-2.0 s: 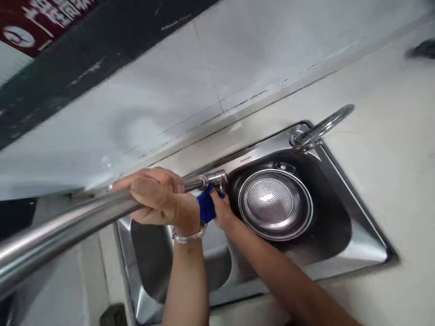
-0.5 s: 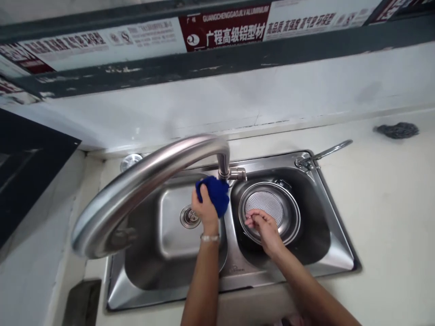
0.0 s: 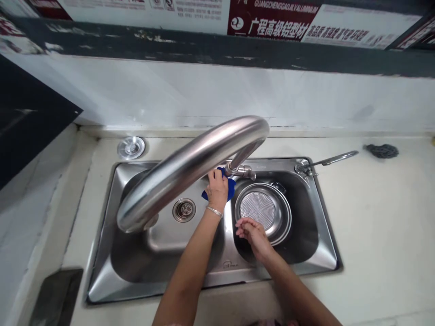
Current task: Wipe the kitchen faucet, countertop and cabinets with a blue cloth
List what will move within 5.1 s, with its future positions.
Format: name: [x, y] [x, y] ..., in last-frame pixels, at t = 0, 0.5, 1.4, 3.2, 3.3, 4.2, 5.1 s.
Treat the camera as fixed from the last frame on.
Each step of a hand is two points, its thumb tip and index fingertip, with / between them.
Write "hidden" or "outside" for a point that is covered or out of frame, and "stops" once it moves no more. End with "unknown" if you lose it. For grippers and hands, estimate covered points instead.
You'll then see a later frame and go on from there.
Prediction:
blue cloth: [224, 187] [211, 212] [217, 191] hidden [236, 178] [235, 186] [227, 177]
left hand: [221, 176]/[221, 174] [240, 201]/[241, 200] [223, 176]/[225, 168] unknown
right hand: [241, 223]/[238, 223] [243, 240]/[241, 240] [300, 273]/[292, 267] [296, 267]/[288, 263] stops

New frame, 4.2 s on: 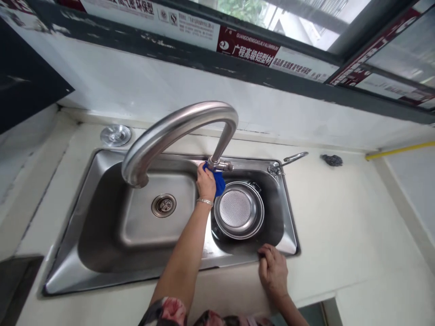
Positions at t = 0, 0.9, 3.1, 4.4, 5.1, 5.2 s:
blue cloth: [217, 181] [209, 172] [205, 184] [210, 179] [261, 228] [278, 242]
left hand: [206, 168]/[204, 163] [209, 150]/[212, 158] [202, 163]/[204, 162] [218, 170]/[219, 160] [254, 202]/[252, 190] [275, 219]/[273, 205]
right hand: [266, 257]/[260, 252] [265, 257]/[259, 252] [264, 255]/[258, 250] [263, 252]/[258, 249] [275, 252]/[276, 237] [281, 259]/[295, 237]

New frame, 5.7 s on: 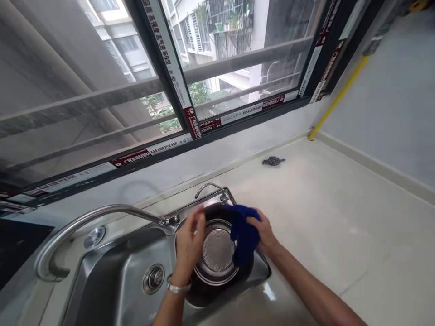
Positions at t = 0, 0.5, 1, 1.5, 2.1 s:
blue cloth: [244, 233] [199, 184] [216, 189] [194, 182] [190, 185]
right hand: [244, 218]/[246, 211] [203, 187]/[200, 179] [220, 188]/[217, 188] [191, 187]/[192, 180] [190, 188]/[194, 184]

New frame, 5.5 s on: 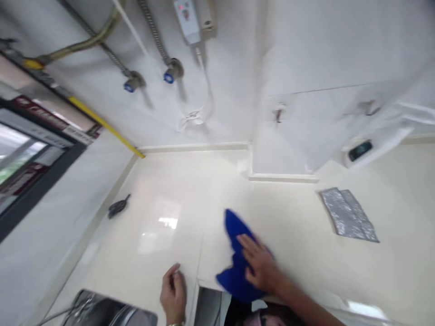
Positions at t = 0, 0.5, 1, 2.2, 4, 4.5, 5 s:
blue cloth: [241, 261] [225, 212] [145, 289] [232, 166] [168, 172] [145, 175] [148, 201]
left hand: [177, 275]/[176, 269] [170, 295]/[181, 289] outside unknown
right hand: [249, 270]/[242, 256] [219, 214]/[222, 201] [144, 304]/[133, 298] [229, 164]/[236, 157] [164, 171]/[168, 163] [139, 177]/[140, 172] [152, 202]/[141, 205]

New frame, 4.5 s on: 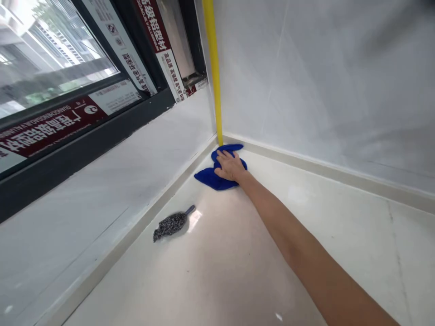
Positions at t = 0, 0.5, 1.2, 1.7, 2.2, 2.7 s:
blue cloth: [222, 169] [228, 227] [197, 199] outside [245, 226] [171, 239]
steel wool scourer: [172, 224] [172, 224] [83, 277] outside outside outside
right hand: [214, 170]/[215, 160] [235, 232]/[215, 228] [189, 207]/[189, 191] outside [243, 225]/[237, 208] [167, 249]/[157, 236]

